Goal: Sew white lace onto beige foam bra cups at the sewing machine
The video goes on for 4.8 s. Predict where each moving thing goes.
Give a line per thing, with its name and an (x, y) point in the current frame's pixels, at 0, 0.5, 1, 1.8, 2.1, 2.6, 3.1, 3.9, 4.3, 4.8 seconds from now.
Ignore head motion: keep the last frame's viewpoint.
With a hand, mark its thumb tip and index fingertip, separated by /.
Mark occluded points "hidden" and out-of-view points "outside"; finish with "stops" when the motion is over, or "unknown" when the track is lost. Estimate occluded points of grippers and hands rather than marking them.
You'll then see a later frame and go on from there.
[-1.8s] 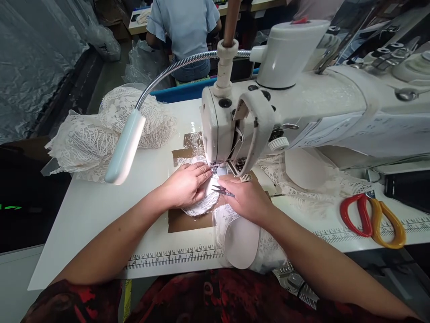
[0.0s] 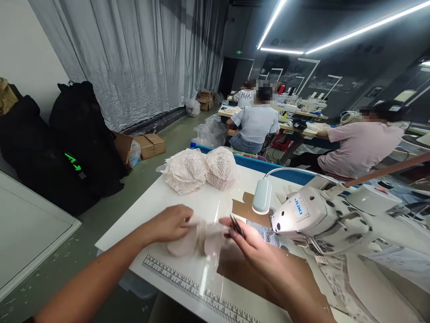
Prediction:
lace-covered foam bra cup: (183, 238) (186, 172) (187, 165) (188, 161) stops
lace-covered foam bra cup: (215, 239) (220, 164) (223, 159) stops
lace-covered foam bra cup: hidden hidden hidden (400, 320) outside outside outside outside outside outside
lace-covered foam bra cup: hidden hidden hidden (396, 300) outside outside (225, 268) (243, 277) (240, 284) (236, 269)
small black thread snips: (237, 227) (266, 248) (295, 269) (375, 313) outside outside (283, 301) (247, 294) (308, 291) outside
left hand: (187, 226)/(183, 226) (199, 178)/(198, 157) (198, 180)/(204, 165) outside (382, 322)/outside outside (248, 311)/(244, 295) outside/(261, 301) (250, 320)/outside (248, 295)/(253, 281)
right hand: (232, 228)/(222, 224) (229, 181)/(224, 169) (308, 277)/(298, 264) outside outside outside outside/(271, 302) (262, 321)/outside (308, 309)/(298, 292) outside

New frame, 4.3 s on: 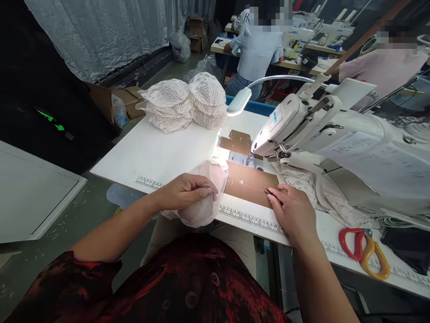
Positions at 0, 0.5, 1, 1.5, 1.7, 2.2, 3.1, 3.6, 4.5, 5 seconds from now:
lace-covered foam bra cup: (197, 208) (262, 224) (244, 218) (226, 212) (226, 232) (232, 213) (236, 180) (227, 189) (225, 194) (237, 191)
lace-covered foam bra cup: (212, 178) (212, 178) (174, 153) stops
small black thread snips: (272, 194) (310, 206) stops
left hand: (215, 192)/(221, 198) (220, 190)/(226, 183) (201, 190)/(206, 164) (204, 215)/(209, 215) (219, 237)/(234, 198) (216, 215)/(219, 214) (234, 207)/(231, 201) (223, 194)/(226, 185) (227, 188)/(223, 194) (238, 189)/(233, 190)
right hand: (266, 195)/(262, 189) (261, 220)/(247, 212) unknown

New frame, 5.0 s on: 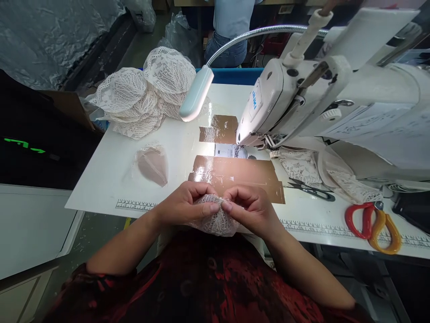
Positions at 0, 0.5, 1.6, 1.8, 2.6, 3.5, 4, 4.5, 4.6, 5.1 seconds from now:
lace-covered foam bra cup: (216, 216) (194, 169) (221, 163) (220, 159) (217, 152) (183, 156) (183, 163) (155, 158) stops
lace-covered foam bra cup: (152, 164) (152, 164) (152, 164) (152, 164) (152, 164) (143, 181) (185, 191) (236, 203) (215, 231) (216, 238)
left hand: (219, 210)/(217, 207) (193, 158)/(187, 164) (235, 163)/(238, 160) (236, 160)/(239, 158) (231, 159)/(235, 148) (127, 170)/(127, 182) (198, 180)/(198, 168) (199, 227)/(205, 192) (202, 238)/(216, 217) (204, 266)/(220, 216)
right hand: (222, 203)/(226, 208) (254, 181)/(251, 181) (246, 169)/(234, 164) (246, 167)/(234, 161) (245, 168)/(234, 159) (226, 191)/(220, 174) unknown

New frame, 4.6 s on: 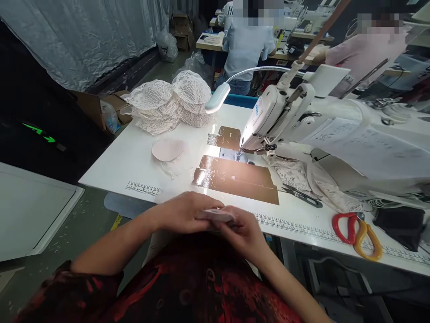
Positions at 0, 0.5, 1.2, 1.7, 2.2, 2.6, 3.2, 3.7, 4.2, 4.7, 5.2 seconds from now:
lace-covered foam bra cup: (216, 215) (218, 214) (213, 202) (217, 208) (227, 197) (228, 194) (215, 196) (218, 189) (224, 189) (227, 188) (221, 145)
left hand: (206, 216)/(219, 200) (211, 223)/(225, 190) (212, 211)/(213, 203) (213, 216)/(218, 205) (206, 198)/(216, 190) (219, 210)/(224, 199) (213, 202)/(214, 187) (219, 187)/(218, 183) (228, 179)/(222, 183) (228, 172)/(219, 178) (220, 149)/(217, 155)
right hand: (225, 222)/(223, 222) (224, 212)/(221, 209) (224, 207)/(222, 191) (229, 204)/(227, 196) (242, 188)/(235, 197) (237, 189)/(234, 194) (219, 194)/(220, 196) (225, 179)/(228, 186) (230, 178)/(234, 187) (232, 176)/(235, 183) (255, 167)/(252, 172)

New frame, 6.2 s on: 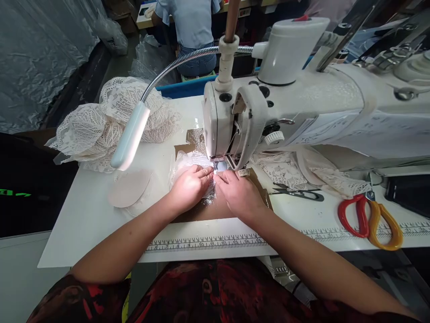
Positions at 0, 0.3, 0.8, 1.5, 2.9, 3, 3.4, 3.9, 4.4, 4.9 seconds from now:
lace-covered foam bra cup: (193, 175) (193, 173) (193, 171) (199, 208) (209, 211) (207, 210) (199, 199) (200, 197) (200, 197) (199, 193)
left hand: (214, 180)/(218, 183) (213, 176)/(217, 178) (207, 174)/(212, 165) (195, 185)/(199, 174) (211, 192)/(216, 178) (209, 190)/(215, 177) (202, 182)/(214, 172) (211, 195)/(205, 198) (200, 192)/(201, 197) (211, 204)/(220, 199)
right hand: (225, 183)/(216, 177) (226, 182)/(216, 174) (228, 184)/(216, 177) (225, 194)/(213, 192) (231, 186)/(218, 182) (231, 185)/(218, 181) (230, 185)/(220, 183) (232, 184)/(222, 183) (231, 200)/(221, 196) (235, 207)/(222, 201)

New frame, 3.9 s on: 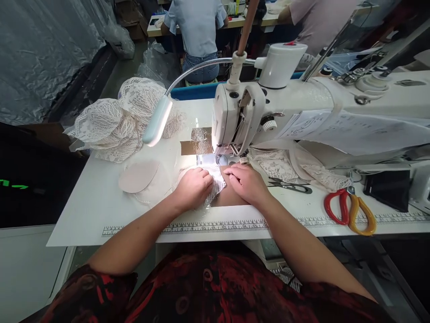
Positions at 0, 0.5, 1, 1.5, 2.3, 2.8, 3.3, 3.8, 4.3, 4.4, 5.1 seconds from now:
lace-covered foam bra cup: (204, 186) (203, 186) (202, 183) (202, 183) (200, 183) (199, 181) (199, 167) (195, 160) stops
left hand: (214, 184)/(208, 188) (204, 181)/(205, 185) (214, 192)/(221, 189) (212, 192)/(222, 187) (208, 187)/(218, 177) (204, 182)/(217, 172) (204, 171)/(216, 163) (204, 168)/(216, 165) (205, 164)/(216, 160) stops
right hand: (233, 175)/(223, 175) (231, 190)/(222, 187) (234, 196)/(223, 191) (237, 194)/(224, 187) (235, 192)/(224, 188) (232, 189)/(223, 187) (227, 177)/(219, 175) (228, 174)/(216, 167) stops

